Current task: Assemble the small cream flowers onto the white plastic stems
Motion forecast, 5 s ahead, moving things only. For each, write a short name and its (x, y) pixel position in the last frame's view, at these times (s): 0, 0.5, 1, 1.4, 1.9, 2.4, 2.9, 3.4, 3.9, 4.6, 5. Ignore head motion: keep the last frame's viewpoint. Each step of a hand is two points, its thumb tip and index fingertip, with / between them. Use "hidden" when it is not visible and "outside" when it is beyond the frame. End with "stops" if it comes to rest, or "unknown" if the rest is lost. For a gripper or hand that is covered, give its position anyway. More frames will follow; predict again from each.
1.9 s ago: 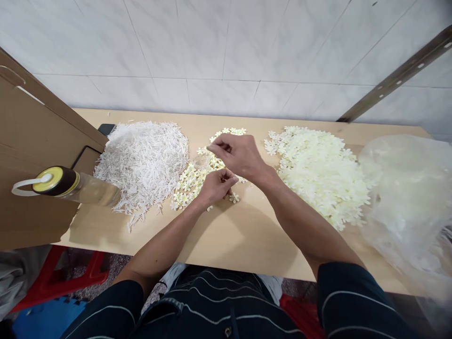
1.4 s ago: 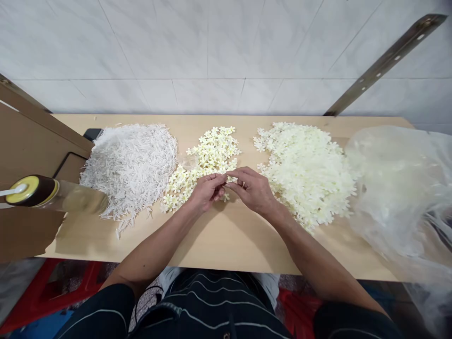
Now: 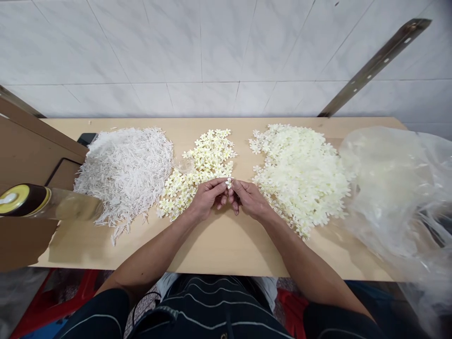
right hand: (234, 181)/(231, 195) (231, 183)/(229, 182) (232, 185)/(230, 187) (234, 183)/(233, 186) (234, 184)/(231, 187) (233, 186)/(233, 183) (236, 184)/(233, 184) (235, 189)/(236, 183) (232, 189)/(231, 182) (229, 190)/(228, 183) (234, 188)/(227, 185)

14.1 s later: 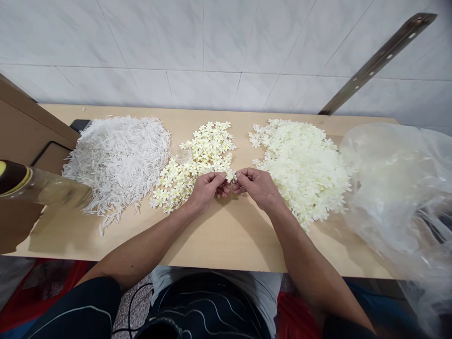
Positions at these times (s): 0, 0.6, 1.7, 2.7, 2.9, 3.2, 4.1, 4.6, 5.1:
right hand: (233, 173)/(235, 179) (235, 175)/(238, 180) (232, 179)/(233, 179) (244, 171)/(244, 177) (251, 168)/(253, 174) (281, 161)/(282, 159) (234, 180)/(234, 188) (235, 180)/(232, 186) (237, 179)/(233, 183)

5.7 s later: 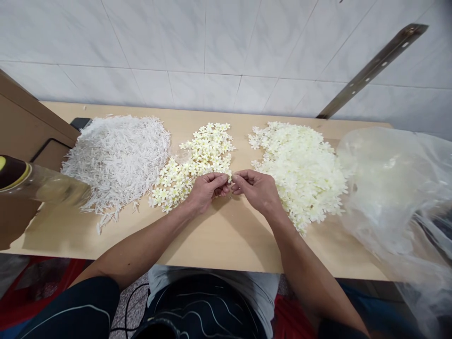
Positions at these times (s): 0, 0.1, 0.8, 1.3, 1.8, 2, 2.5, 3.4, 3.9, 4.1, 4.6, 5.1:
single cream flower: hidden hidden hidden hidden (244, 172) (262, 168) hidden hidden hidden hidden hidden hidden
right hand: (232, 176)/(231, 179) (231, 177)/(231, 178) (236, 178)/(233, 181) (237, 177)/(235, 180) (244, 170)/(244, 176) (268, 168)/(265, 170) (234, 176)/(237, 176) (232, 177)/(234, 183) (232, 176)/(231, 179) (233, 178)/(231, 182) (235, 178)/(232, 182) (232, 176)/(232, 180)

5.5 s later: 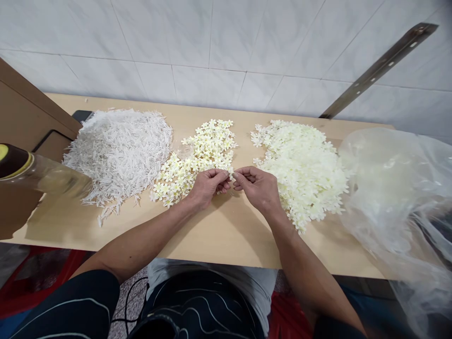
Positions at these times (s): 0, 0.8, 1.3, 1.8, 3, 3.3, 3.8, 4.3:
single cream flower: hidden (245, 170) (256, 170) (268, 164) hidden hidden hidden hidden
right hand: (233, 174)/(234, 174) (248, 169)/(245, 174) (260, 170)/(256, 173) (272, 164)/(271, 168) (236, 176)/(233, 177) (237, 176)/(234, 177) (241, 177)/(236, 176) (243, 175)/(241, 176)

